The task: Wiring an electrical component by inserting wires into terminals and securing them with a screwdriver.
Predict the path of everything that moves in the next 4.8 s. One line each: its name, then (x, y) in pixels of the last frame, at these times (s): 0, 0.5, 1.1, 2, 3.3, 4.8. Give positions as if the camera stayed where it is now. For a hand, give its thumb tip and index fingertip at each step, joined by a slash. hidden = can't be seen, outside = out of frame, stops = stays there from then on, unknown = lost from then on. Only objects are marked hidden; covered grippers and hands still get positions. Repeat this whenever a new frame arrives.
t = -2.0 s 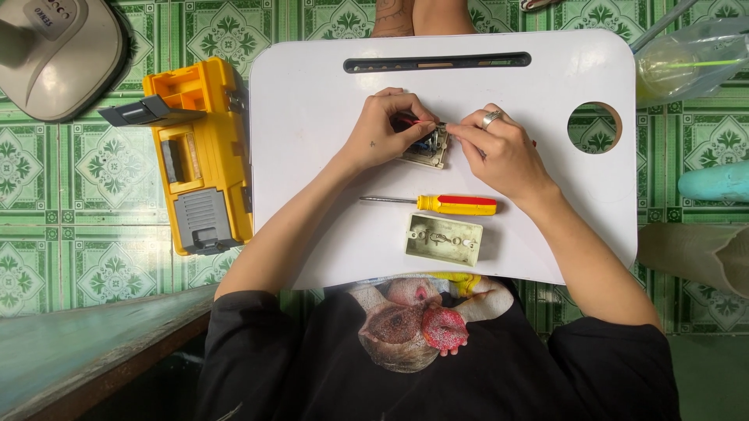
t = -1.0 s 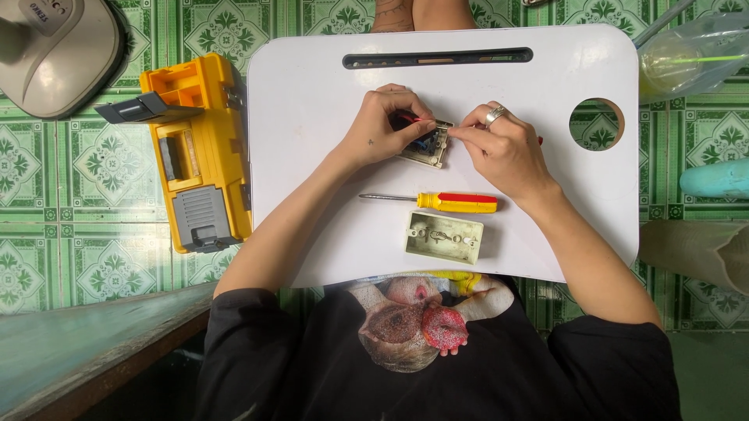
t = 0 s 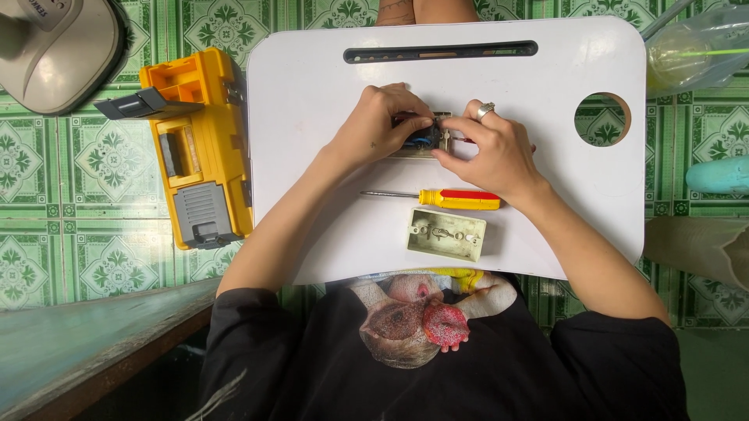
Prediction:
electrical socket assembly with wires: (421, 136) (420, 135) (423, 136) (418, 138) (422, 119) (418, 117)
clear and red tester screwdriver: (482, 143) (482, 143) (482, 143) (482, 143) (485, 167) (476, 159)
left hand: (426, 121)/(428, 122) (421, 118)/(421, 116) (419, 119)/(424, 116) (412, 184)/(424, 119) (400, 143)/(446, 100) (410, 122)/(430, 100)
right hand: (436, 151)/(445, 129) (433, 151)/(440, 120) (432, 151)/(435, 122) (438, 151)/(434, 118) (458, 153)/(456, 143) (452, 148)/(446, 131)

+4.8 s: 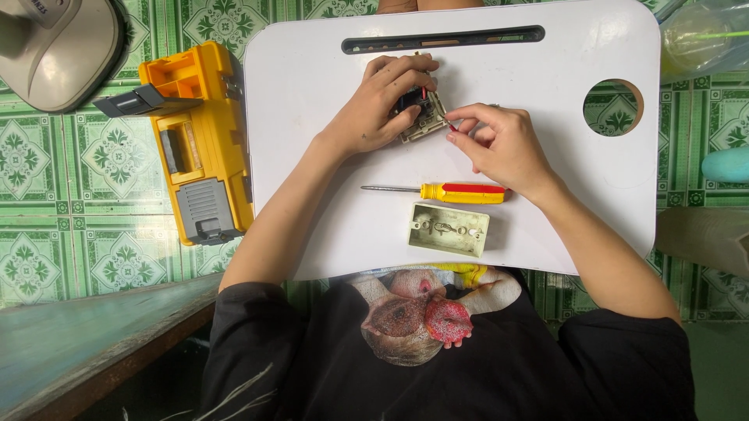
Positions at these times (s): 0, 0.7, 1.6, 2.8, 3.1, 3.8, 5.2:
clear and red tester screwdriver: (480, 152) (494, 112) (484, 110) (545, 136) stops
left hand: (411, 114)/(432, 91) (413, 114)/(433, 89) (415, 113)/(435, 89) (416, 117)/(436, 93) (417, 116)/(436, 93) (415, 117)/(436, 94) (428, 106)/(439, 87)
right hand: (455, 140)/(448, 123) (459, 108)/(449, 100) (453, 113)/(442, 101) (469, 103)/(447, 112) (466, 108)/(454, 122) (425, 154)/(429, 135) (430, 120)/(431, 132)

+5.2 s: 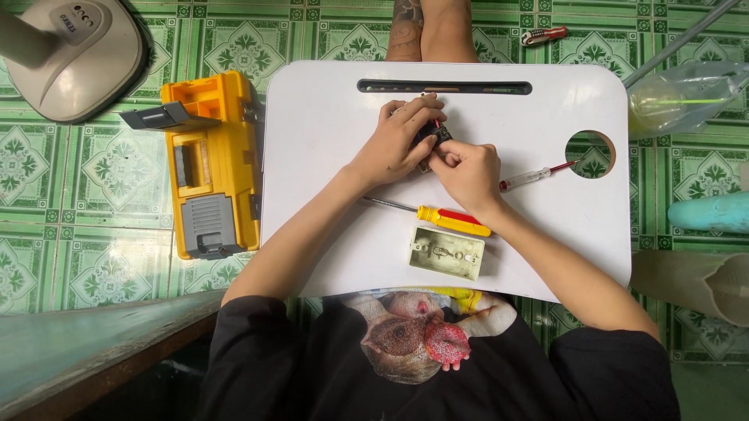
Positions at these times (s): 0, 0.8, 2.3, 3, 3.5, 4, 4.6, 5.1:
left hand: (434, 138)/(443, 122) (440, 146)/(446, 126) (443, 155)/(445, 125) (447, 153)/(447, 134) (447, 146)/(444, 140) (435, 172)/(450, 137) (449, 157)/(448, 130) (448, 143)/(445, 136)
right hand: (434, 151)/(434, 162) (458, 184)/(460, 183) (466, 160)/(462, 149) (455, 157)/(454, 144) (454, 161)/(457, 151) (460, 156)/(458, 143) (462, 160)/(462, 150) (466, 155)/(465, 146)

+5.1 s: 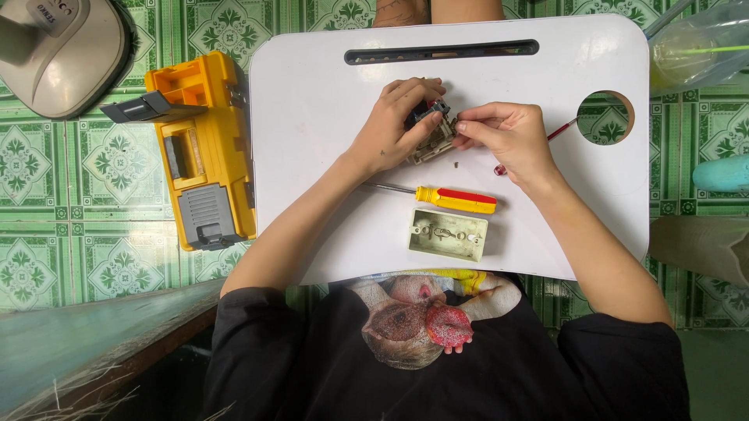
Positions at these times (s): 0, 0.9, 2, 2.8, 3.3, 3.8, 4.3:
right hand: (462, 131)/(460, 120) (435, 145)/(441, 136) (477, 124)/(469, 113) (462, 127)/(459, 120) stops

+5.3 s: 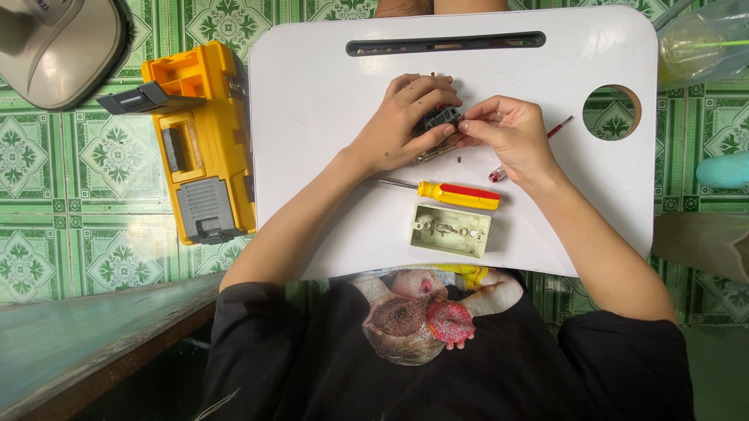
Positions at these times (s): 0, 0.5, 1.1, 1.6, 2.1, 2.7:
right hand: (466, 128)/(466, 119) (467, 128)/(469, 118) (465, 126)/(469, 120) (464, 122)/(473, 117) (459, 130)/(468, 113) outside

